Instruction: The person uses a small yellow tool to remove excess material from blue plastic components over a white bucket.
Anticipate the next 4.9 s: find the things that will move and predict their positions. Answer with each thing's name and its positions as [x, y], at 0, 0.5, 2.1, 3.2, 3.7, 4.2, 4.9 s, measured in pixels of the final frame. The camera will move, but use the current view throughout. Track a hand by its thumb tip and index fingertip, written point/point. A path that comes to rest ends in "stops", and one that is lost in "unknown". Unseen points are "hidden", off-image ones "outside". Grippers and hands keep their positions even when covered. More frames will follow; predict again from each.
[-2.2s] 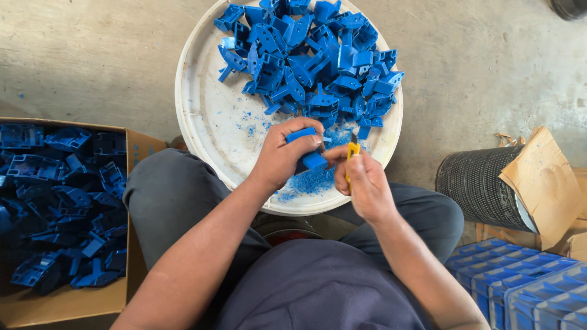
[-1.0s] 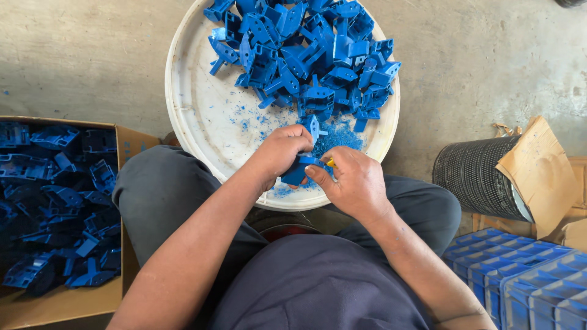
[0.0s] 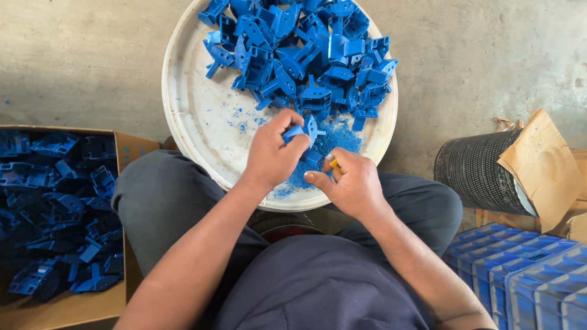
small yellow utility knife: [335, 165] [332, 160] [391, 123] [338, 139] [348, 132] [323, 139] [320, 141]
blue plastic component: hidden hidden hidden [316, 126] [322, 120] [291, 136] [298, 150]
left hand: [302, 140]/[300, 134] [311, 142]/[310, 127] [349, 101]/[346, 100] [278, 100]/[274, 99] [295, 108]/[293, 107] [279, 107]/[285, 110] [295, 118]/[297, 114]
right hand: [304, 179]/[331, 174] [305, 176]/[330, 165] [384, 90]/[377, 95] [318, 137]/[329, 124] [327, 129]/[336, 122] [325, 142]/[312, 133] [291, 178]/[311, 137]

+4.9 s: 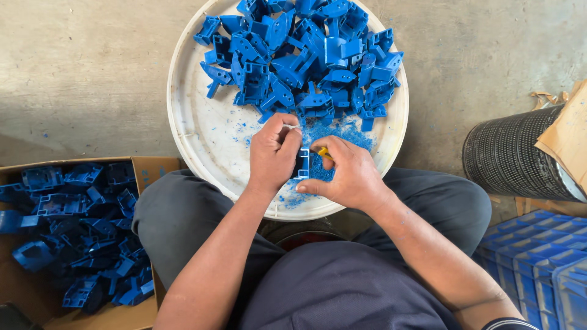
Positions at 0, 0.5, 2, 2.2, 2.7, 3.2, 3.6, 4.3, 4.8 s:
small yellow utility knife: [323, 152] [319, 156] [319, 160] [318, 165] [319, 164] [320, 163] [318, 169] [331, 152] [332, 148]
blue plastic component: [304, 162] [306, 167] [305, 164] [304, 162] [305, 162] [305, 163] [305, 162] [304, 149] [308, 151]
left hand: [296, 131]/[298, 127] [300, 137]/[299, 128] [300, 138]/[299, 132] [299, 137]/[298, 132] [298, 137]/[297, 132] [300, 137]/[298, 131] [298, 137]/[296, 132] [289, 125]/[301, 135] [295, 124]/[305, 138]
right hand: [297, 193]/[314, 148] [292, 197]/[319, 158] [292, 193]/[324, 166] [293, 189]/[323, 170] [293, 188]/[321, 166] [292, 189]/[323, 168] [292, 188]/[326, 175] [313, 157]/[322, 154] [300, 171]/[329, 151]

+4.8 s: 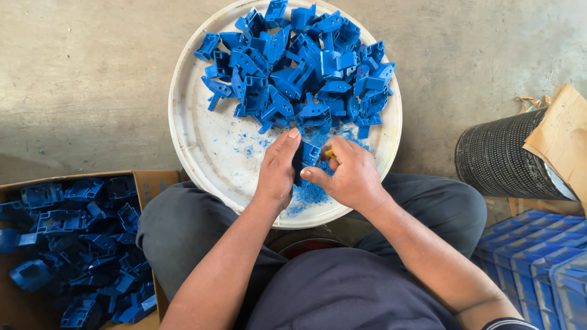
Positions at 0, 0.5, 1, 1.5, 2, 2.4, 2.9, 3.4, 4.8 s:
left hand: [293, 132]/[303, 145] [295, 132]/[301, 147] [297, 133]/[306, 146] [299, 134]/[308, 147] [299, 135]/[306, 152] [300, 135]/[297, 157] [290, 131]/[294, 152] [294, 133]/[301, 148] [299, 133]/[303, 153]
right hand: [299, 178]/[326, 157] [300, 178]/[330, 159] [301, 178]/[331, 163] [301, 179]/[333, 164] [299, 179]/[334, 164] [300, 178]/[330, 169] [306, 172]/[326, 157] [300, 180]/[323, 155] [299, 179]/[331, 164]

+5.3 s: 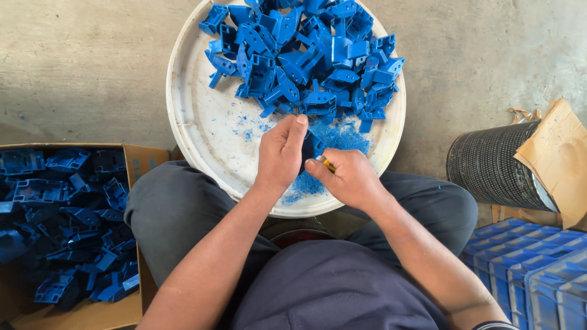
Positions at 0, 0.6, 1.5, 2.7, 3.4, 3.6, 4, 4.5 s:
small yellow utility knife: [327, 163] [329, 146] [323, 157] [329, 151] [327, 155] [327, 155] [334, 145] [323, 149]
left hand: [301, 119]/[300, 142] [299, 121]/[300, 140] [299, 119]/[299, 138] [304, 143]/[303, 138] [304, 141]/[301, 136] [305, 140]/[302, 136] [301, 119]/[302, 132] [303, 120]/[302, 139]
right hand: [306, 166]/[327, 169] [301, 164]/[329, 148] [304, 160]/[329, 164] [304, 157]/[328, 154] [303, 157]/[329, 162] [304, 156]/[329, 163] [301, 165]/[330, 153] [292, 188]/[323, 151]

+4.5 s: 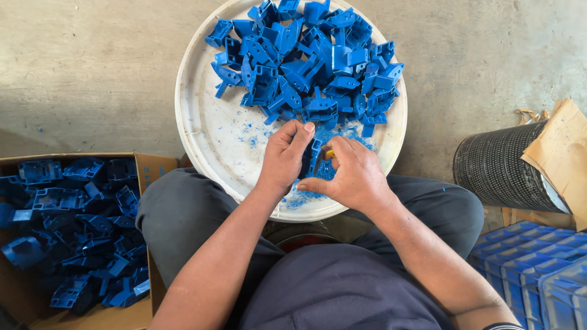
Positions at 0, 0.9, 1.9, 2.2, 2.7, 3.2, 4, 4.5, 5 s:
small yellow utility knife: [329, 154] [325, 163] [324, 158] [321, 164] [321, 169] [324, 157] [321, 169] [328, 159] [327, 165]
blue plastic component: [310, 158] [311, 157] [309, 156] [309, 154] [310, 152] [309, 155] [307, 148] [305, 145] [306, 141]
left hand: [309, 126]/[308, 144] [310, 124]/[308, 144] [306, 123]/[305, 143] [305, 121]/[305, 141] [303, 121]/[305, 140] [305, 122]/[306, 139] [295, 116]/[297, 131] [286, 123]/[289, 119] [285, 118]/[291, 119]
right hand: [299, 192]/[329, 156] [298, 184]/[328, 165] [296, 189]/[325, 160] [294, 185]/[324, 165] [296, 183]/[323, 171] [298, 184]/[326, 159] [299, 178]/[324, 173] [305, 165]/[329, 166] [311, 162]/[327, 170]

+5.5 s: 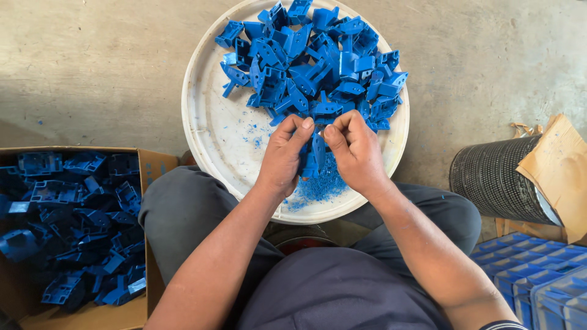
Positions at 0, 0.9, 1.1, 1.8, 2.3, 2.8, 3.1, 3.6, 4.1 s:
small yellow utility knife: [326, 134] [329, 156] [323, 156] [325, 156] [322, 157] [325, 153] stops
blue plastic component: [314, 154] [308, 145] stops
left hand: [309, 119]/[306, 134] [296, 113]/[296, 129] stops
right hand: [328, 129]/[336, 133] [305, 173]/[323, 155] [300, 170]/[322, 157] [300, 171]/[325, 159] [300, 170]/[323, 159] [303, 168]/[324, 156] stops

